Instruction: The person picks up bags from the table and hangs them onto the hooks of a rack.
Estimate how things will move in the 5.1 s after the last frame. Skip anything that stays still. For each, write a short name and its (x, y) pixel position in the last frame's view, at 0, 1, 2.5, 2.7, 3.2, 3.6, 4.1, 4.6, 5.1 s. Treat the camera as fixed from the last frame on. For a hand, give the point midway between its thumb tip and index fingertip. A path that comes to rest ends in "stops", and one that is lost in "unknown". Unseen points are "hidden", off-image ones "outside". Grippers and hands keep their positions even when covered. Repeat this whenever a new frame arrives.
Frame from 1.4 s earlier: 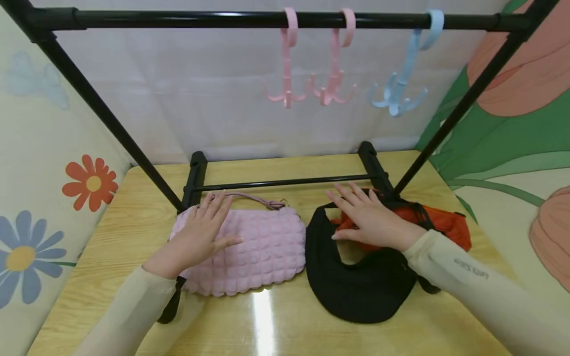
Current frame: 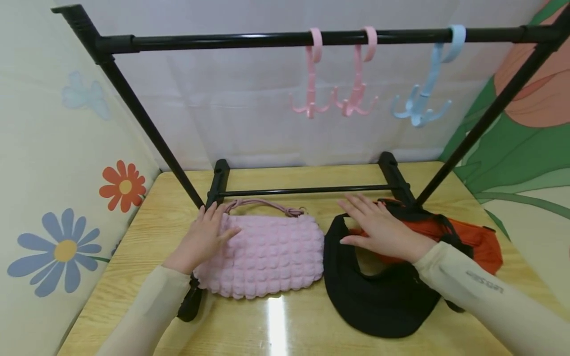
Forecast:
left hand: (231, 216) (222, 216) (212, 221) (212, 221) (213, 222) (215, 226) (213, 223) (212, 217) (212, 213)

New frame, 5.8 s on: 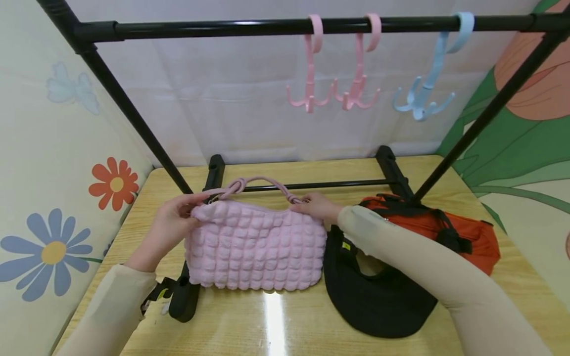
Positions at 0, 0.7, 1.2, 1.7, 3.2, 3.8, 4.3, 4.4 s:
pink quilted handbag: (255, 245) (251, 240) (255, 229) (264, 228) (273, 224) (275, 212) (275, 196) (275, 195)
left hand: (204, 209) (191, 202) (190, 197) (199, 198) (224, 181) (226, 148) (229, 119) (230, 115)
right hand: (297, 203) (301, 192) (306, 173) (309, 159) (322, 143) (332, 129) (338, 113) (339, 112)

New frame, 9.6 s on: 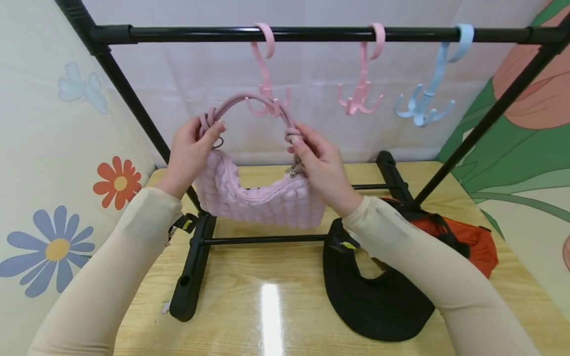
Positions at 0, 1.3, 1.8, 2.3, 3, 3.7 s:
pink quilted handbag: (257, 201) (248, 201) (247, 198) (245, 198) (255, 191) (250, 194)
pink plastic multi-prong hook: (265, 75) (246, 75) (244, 75) (235, 75) stops
left hand: (221, 122) (208, 122) (207, 120) (203, 118) (204, 112) (199, 118)
right hand: (294, 129) (275, 129) (268, 134) (258, 134) (263, 136) (279, 139)

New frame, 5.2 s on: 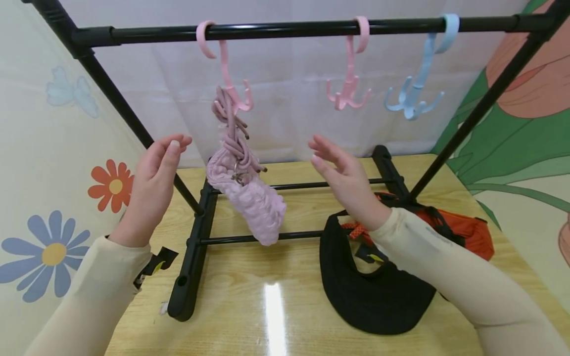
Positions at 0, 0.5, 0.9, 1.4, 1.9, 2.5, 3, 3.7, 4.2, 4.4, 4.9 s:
left hand: (183, 139) (189, 152) (196, 157) (230, 175) (265, 199) (283, 211) (288, 216) (293, 218) (297, 221) (297, 221) unknown
right hand: (315, 146) (329, 150) (339, 151) (349, 155) (357, 160) (367, 167) (374, 174) (384, 182) (393, 187) (396, 189) (403, 194)

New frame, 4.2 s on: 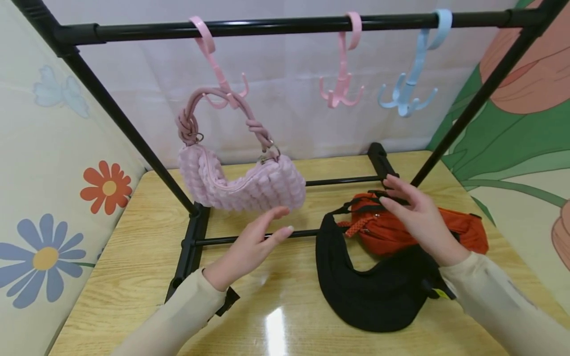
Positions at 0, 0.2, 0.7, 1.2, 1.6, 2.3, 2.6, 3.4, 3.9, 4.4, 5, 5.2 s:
black crescent shoulder bag: (370, 295) (370, 295) (370, 295) (370, 295) (370, 295) (370, 295) (370, 295) (370, 295) (370, 299) (371, 307) stops
right hand: (388, 185) (391, 187) (398, 191) (406, 195) (413, 197) (420, 202) (423, 204) (429, 211) (426, 216) (425, 215) (431, 212) (432, 210)

